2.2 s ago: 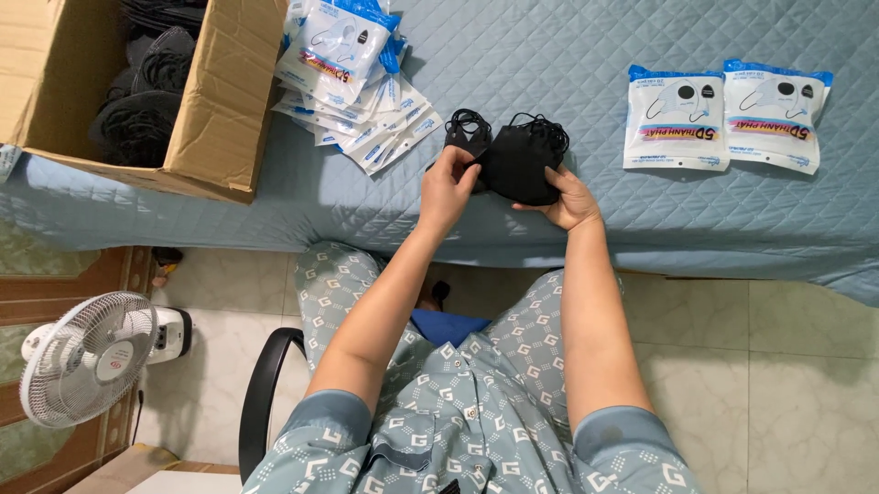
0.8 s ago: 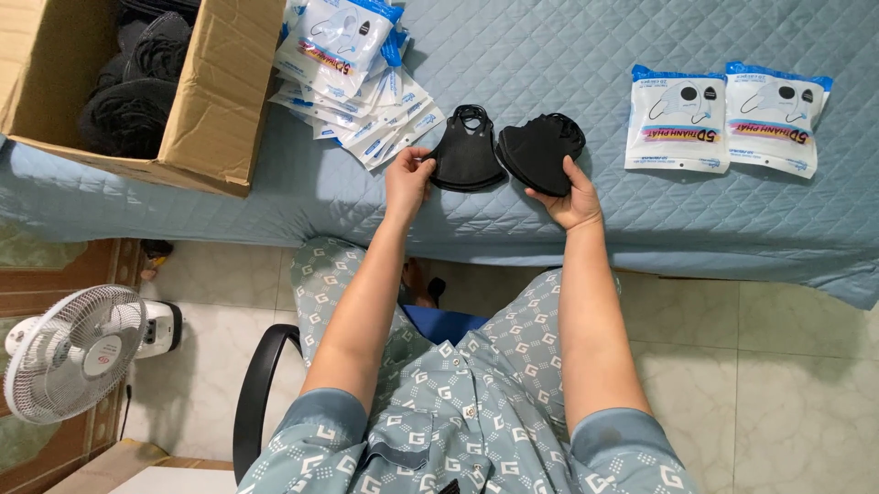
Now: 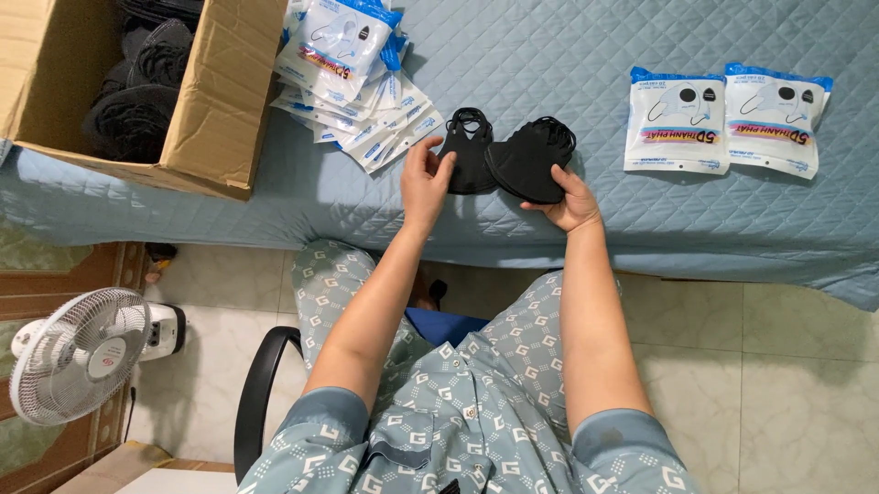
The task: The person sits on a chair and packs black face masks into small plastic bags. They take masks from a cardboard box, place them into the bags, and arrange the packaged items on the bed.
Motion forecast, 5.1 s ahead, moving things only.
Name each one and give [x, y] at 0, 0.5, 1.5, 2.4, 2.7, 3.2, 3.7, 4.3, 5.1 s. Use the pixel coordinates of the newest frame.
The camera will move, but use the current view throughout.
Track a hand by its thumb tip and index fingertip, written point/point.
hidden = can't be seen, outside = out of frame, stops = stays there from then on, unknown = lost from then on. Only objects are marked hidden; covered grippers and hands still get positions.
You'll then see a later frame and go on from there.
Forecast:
black face mask: hidden hidden [436, 115] [465, 156] stops
left hand: [454, 156]/[442, 141] [498, 170]/[487, 144] [406, 138]/[402, 133] [435, 161]/[431, 147] [437, 164]/[432, 148] [468, 187]/[423, 129] [469, 192]/[435, 133] [469, 192]/[436, 135] [512, 168]/[493, 123]

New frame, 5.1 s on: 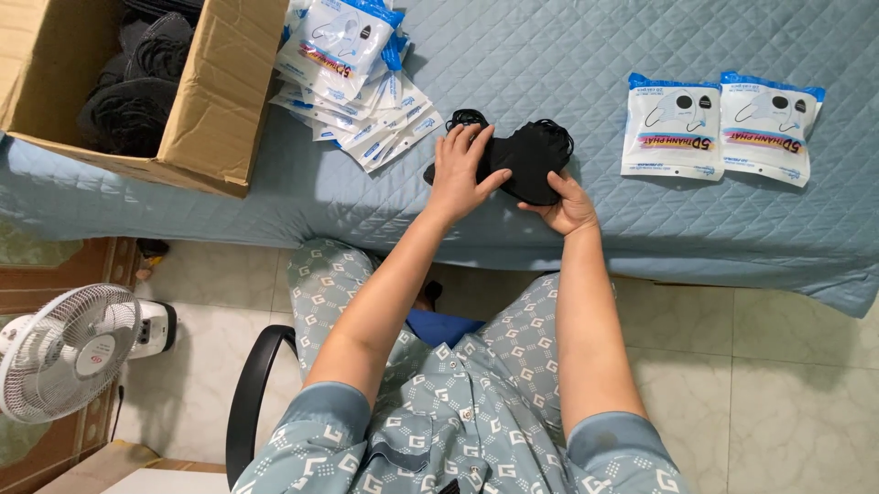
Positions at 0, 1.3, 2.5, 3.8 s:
black face mask: hidden [454, 141] [455, 159] [457, 160]
left hand: [510, 171]/[493, 126] [428, 150]/[423, 146] [435, 167]/[426, 152] [460, 192]/[436, 137]

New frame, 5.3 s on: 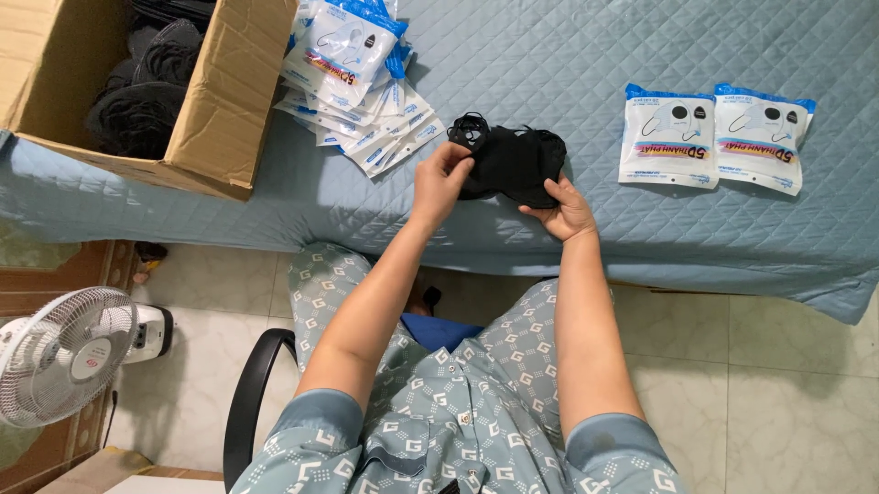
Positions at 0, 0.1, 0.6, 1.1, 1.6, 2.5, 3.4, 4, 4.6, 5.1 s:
black face mask: [505, 159] [484, 133] [461, 150] [461, 154] [462, 160] [470, 160] [470, 160] [470, 160] hidden hidden
black face mask: hidden hidden hidden hidden hidden hidden [514, 164] [454, 143] [467, 165] [467, 165]
left hand: [471, 162]/[468, 154] [445, 138]/[443, 131] [432, 159]/[428, 153] [440, 169]/[435, 154] [437, 177]/[437, 162] [455, 158]/[451, 145] [482, 169]/[483, 167] [422, 156]/[419, 150] [436, 174]/[436, 163] [470, 202]/[436, 142]

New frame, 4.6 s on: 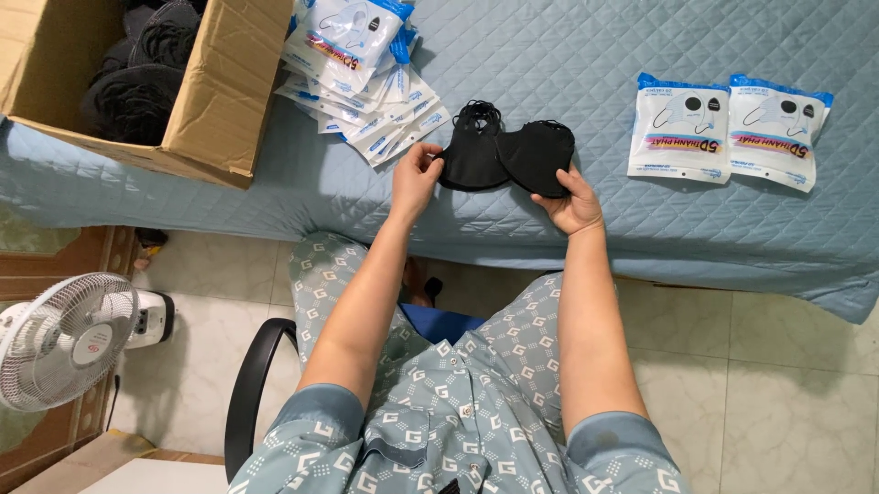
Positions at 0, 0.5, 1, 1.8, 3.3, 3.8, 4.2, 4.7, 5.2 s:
left hand: [440, 164]/[440, 152] [474, 193]/[441, 131] [473, 190]/[442, 135] [500, 172]/[473, 119] [446, 154]/[442, 150] [454, 170]/[435, 140] [480, 188]/[444, 128] [494, 159]/[482, 123] [493, 159]/[487, 154]

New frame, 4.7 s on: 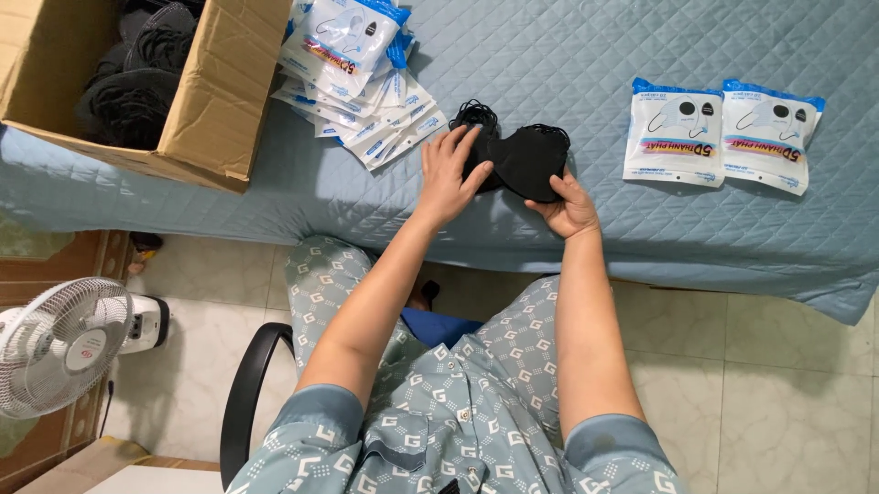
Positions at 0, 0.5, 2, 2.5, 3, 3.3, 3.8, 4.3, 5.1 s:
black face mask: hidden [525, 152] [473, 155] stops
black face mask: hidden hidden hidden hidden hidden hidden hidden [522, 163] [462, 139]
left hand: [490, 163]/[478, 127] [489, 163]/[483, 158] [438, 169]/[431, 151] [472, 197]/[440, 129] [482, 177]/[448, 124] [504, 171]/[491, 139] [506, 165]/[499, 154] [495, 163]/[495, 153] [441, 159]/[436, 147]

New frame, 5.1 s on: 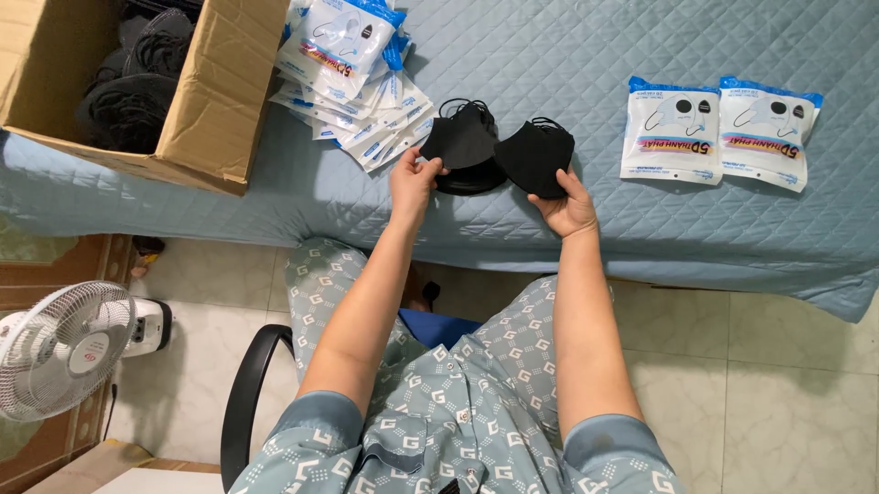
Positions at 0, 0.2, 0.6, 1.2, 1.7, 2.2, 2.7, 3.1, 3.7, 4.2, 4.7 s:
stack of black face masks: [534, 158] [535, 158] [529, 161] [519, 165] [512, 168] [511, 170] [524, 168] [523, 167] [526, 164] [518, 167] [510, 180]
black face mask: [459, 140] [462, 147] [460, 153] stops
left hand: [438, 160]/[433, 148] [438, 167]/[432, 149] [448, 179]/[421, 147] [466, 194]/[437, 139] [460, 193]/[440, 144] [459, 196]/[433, 140] [458, 196]/[431, 140] [456, 200]/[429, 143] [452, 197]/[427, 144] [443, 204]/[420, 158] [479, 178]/[471, 157]
right hand: [558, 171]/[557, 151] [559, 169]/[556, 152] [554, 169]/[549, 150] [543, 174]/[536, 155] [538, 176]/[529, 157] [536, 179]/[527, 159] [547, 179]/[540, 163] [545, 180]/[542, 160] [541, 179]/[543, 161] [534, 181]/[536, 159] [524, 192]/[525, 174]

